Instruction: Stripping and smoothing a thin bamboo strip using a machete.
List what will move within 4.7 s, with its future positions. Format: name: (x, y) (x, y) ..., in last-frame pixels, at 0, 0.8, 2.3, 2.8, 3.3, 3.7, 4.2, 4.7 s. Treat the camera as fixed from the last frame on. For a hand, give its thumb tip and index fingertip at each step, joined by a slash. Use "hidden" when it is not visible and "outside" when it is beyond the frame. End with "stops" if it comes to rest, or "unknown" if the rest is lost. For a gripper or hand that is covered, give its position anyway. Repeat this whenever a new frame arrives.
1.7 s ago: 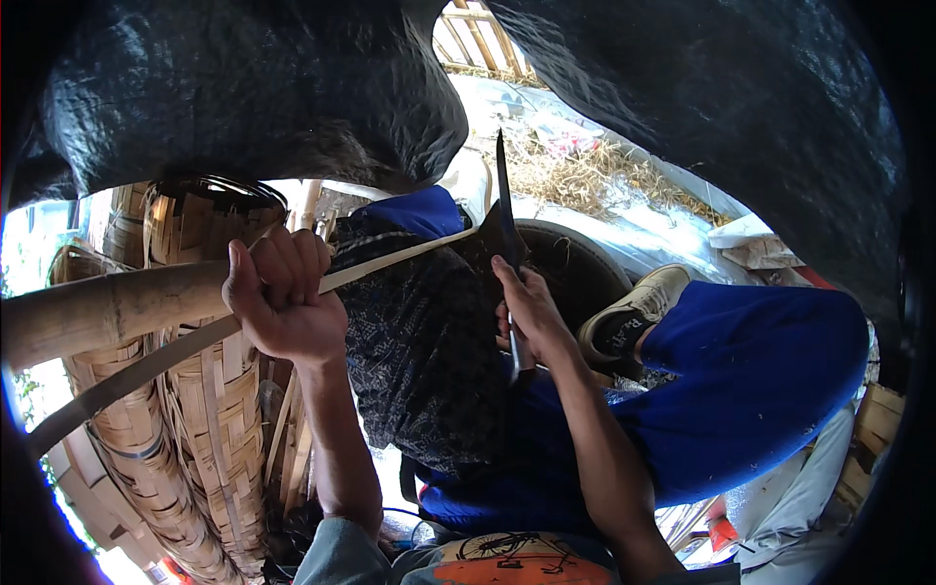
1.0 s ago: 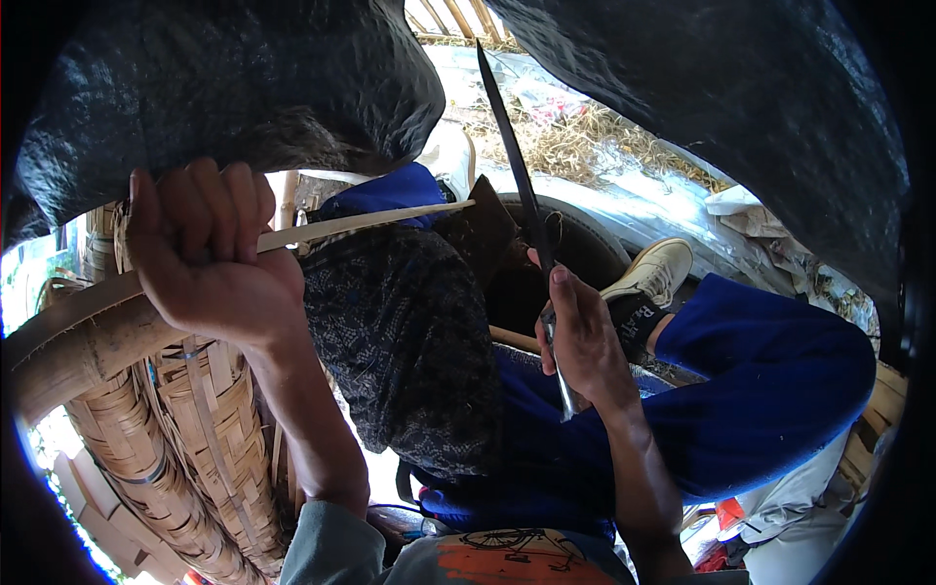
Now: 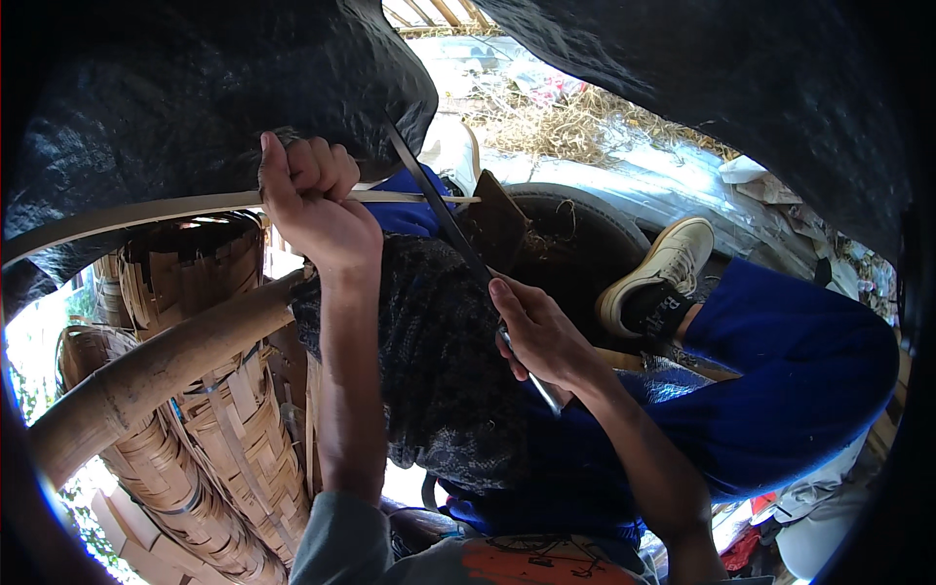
thin bamboo strip: (241, 200) (243, 221) (239, 242) (246, 219) (244, 206) (247, 232) (241, 215) (249, 220)
machete with metal handle: (475, 263) (479, 257) (478, 206) (484, 236) (465, 251) (467, 255) (462, 227) (489, 224)
left hand: (269, 134)/(306, 198) (261, 158)/(304, 216) (270, 175)/(300, 234) (290, 151)/(320, 211) (282, 140)/(311, 200) (291, 153)/(321, 213) (288, 157)/(315, 215) (286, 153)/(311, 212)
right hand: (496, 281)/(480, 271) (502, 272)/(491, 276) (500, 237)/(469, 267) (514, 254)/(490, 279) (494, 269)/(471, 280) (492, 267)/(478, 283) (490, 272)/(477, 289) (517, 259)/(493, 271)

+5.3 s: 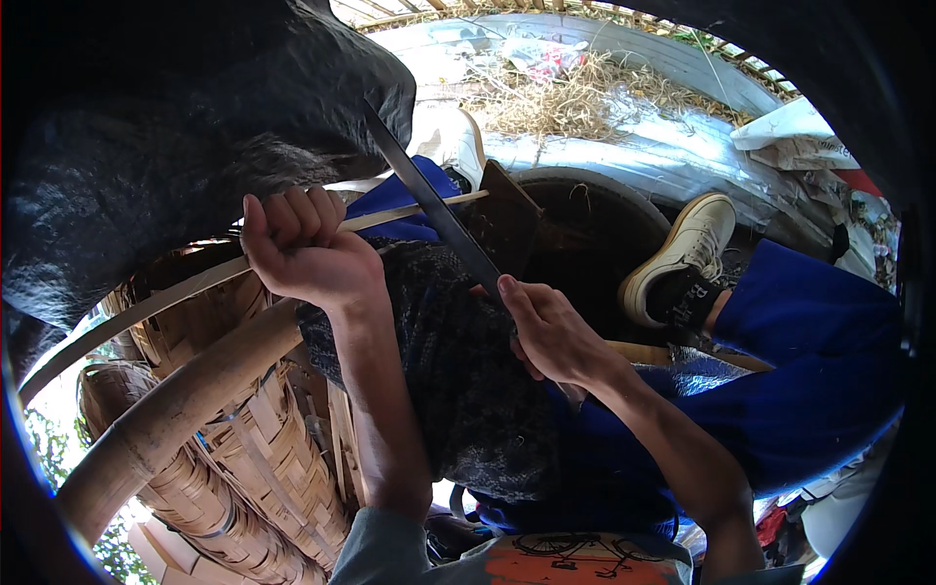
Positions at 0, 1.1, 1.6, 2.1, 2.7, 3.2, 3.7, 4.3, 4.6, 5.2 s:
thin bamboo strip: (234, 268) (246, 263) (238, 246) (247, 242) (247, 241) (235, 249) (240, 249) (242, 259) (248, 253) (253, 237)
machete with metal handle: (471, 256) (465, 211) (476, 208) (506, 225) (482, 202) (500, 187) (489, 189) (469, 246) (496, 192) (498, 188)
left hand: (244, 202)/(289, 250) (277, 189)/(317, 241) (276, 174)/(315, 229) (280, 174)/(317, 228) (274, 173)/(314, 227) (258, 183)/(299, 233) (264, 182)/(306, 234) (279, 183)/(319, 233) (278, 183)/(315, 234) (289, 161)/(327, 220)
right hand: (506, 277)/(487, 303) (506, 257)/(485, 292) (511, 269)/(498, 301) (536, 252)/(505, 298) (524, 253)/(501, 300) (531, 238)/(497, 293) (529, 243)/(496, 298) (517, 254)/(501, 315) (543, 235)/(517, 292) (535, 234)/(523, 297)

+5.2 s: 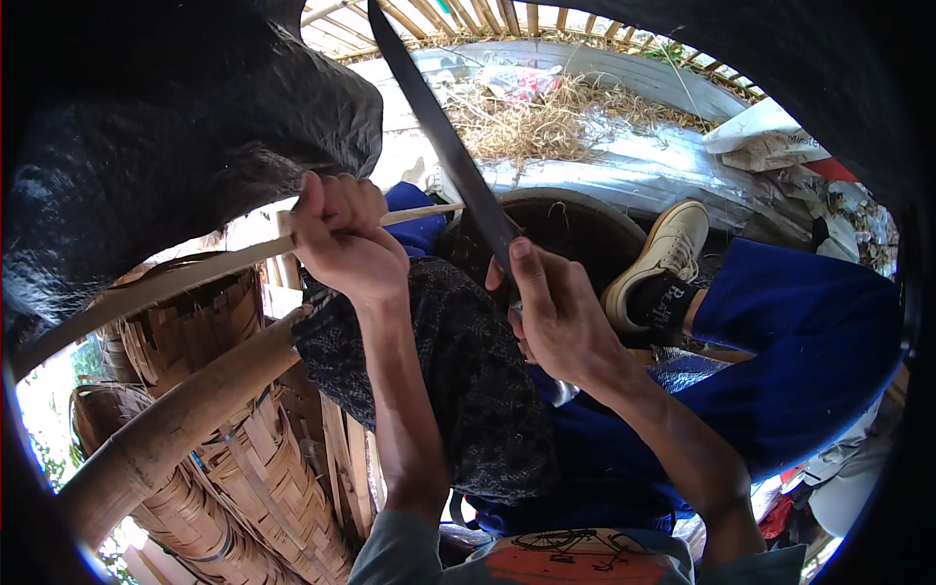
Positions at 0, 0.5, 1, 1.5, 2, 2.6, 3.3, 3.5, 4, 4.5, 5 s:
thin bamboo strip: (263, 250) (265, 234) (246, 294) (288, 259) (286, 256) (284, 260) (252, 287) (253, 285) (300, 254) (286, 249) (276, 247)
machete with metal handle: (483, 205) (478, 205) (524, 207) (509, 223) (479, 262) (477, 230) (523, 210) (523, 216) (529, 223) (488, 275) (480, 244)
left hand: (297, 181)/(330, 235) (311, 167)/(334, 226) (278, 209)/(314, 269) (315, 195)/(349, 251) (306, 196)/(342, 247) (322, 200)/(355, 248) (285, 205)/(323, 267) (283, 211)/(319, 265) (339, 188)/(364, 246) (327, 192)/(355, 246) (319, 194)/(344, 243)
right hand: (518, 244)/(510, 304) (519, 241)/(505, 298) (566, 231)/(537, 294) (548, 255)/(536, 317) (514, 296)/(527, 338) (514, 266)/(514, 293) (550, 266)/(543, 291) (555, 251)/(544, 295) (544, 286)/(543, 237) (519, 295)/(523, 341) (516, 282)/(514, 329)

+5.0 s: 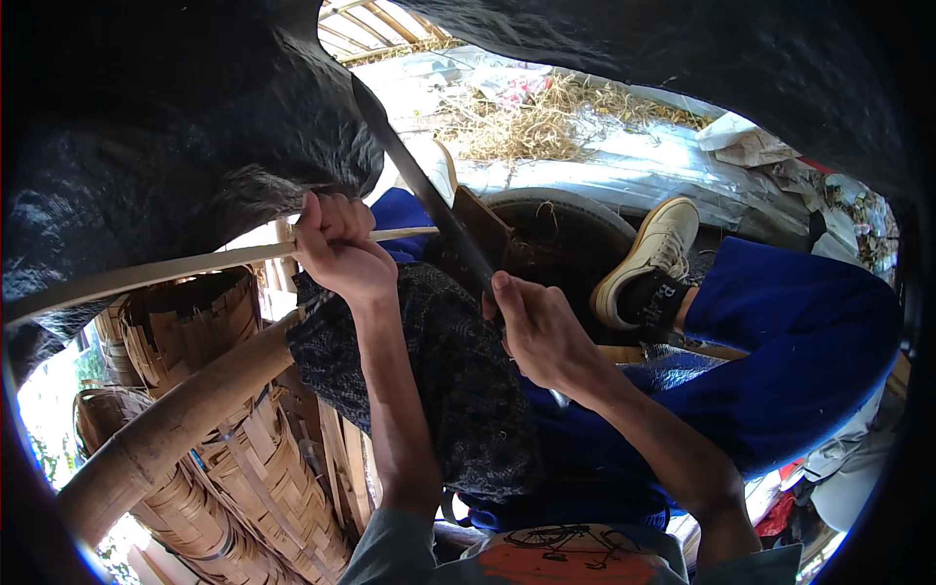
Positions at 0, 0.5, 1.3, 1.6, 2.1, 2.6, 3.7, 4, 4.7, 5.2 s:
thin bamboo strip: (263, 252) (266, 252) (295, 388) (337, 353) (416, 337) (440, 454) (434, 441) (405, 428) (415, 431) (437, 424)
machete with metal handle: (462, 244) (466, 246) (552, 225) (609, 190) (675, 168) (497, 255) (553, 289) (497, 378) (478, 470) (484, 477)
left hand: (302, 200)/(328, 246) (306, 191)/(332, 242) (288, 341)/(343, 371) (405, 273)/(448, 274) (467, 445)/(444, 404) (407, 482)/(417, 472) (433, 473)/(430, 463) (415, 476)/(411, 465) (422, 480)/(420, 470) (440, 486)/(439, 475)
right hand: (497, 281)/(498, 327) (495, 285)/(494, 335) (528, 226)/(524, 251) (586, 187)/(586, 202) (642, 171)/(640, 183) (481, 307)/(486, 319) (570, 361)/(570, 335) (549, 432)/(567, 405) (519, 487)/(512, 465) (477, 384)/(475, 332)

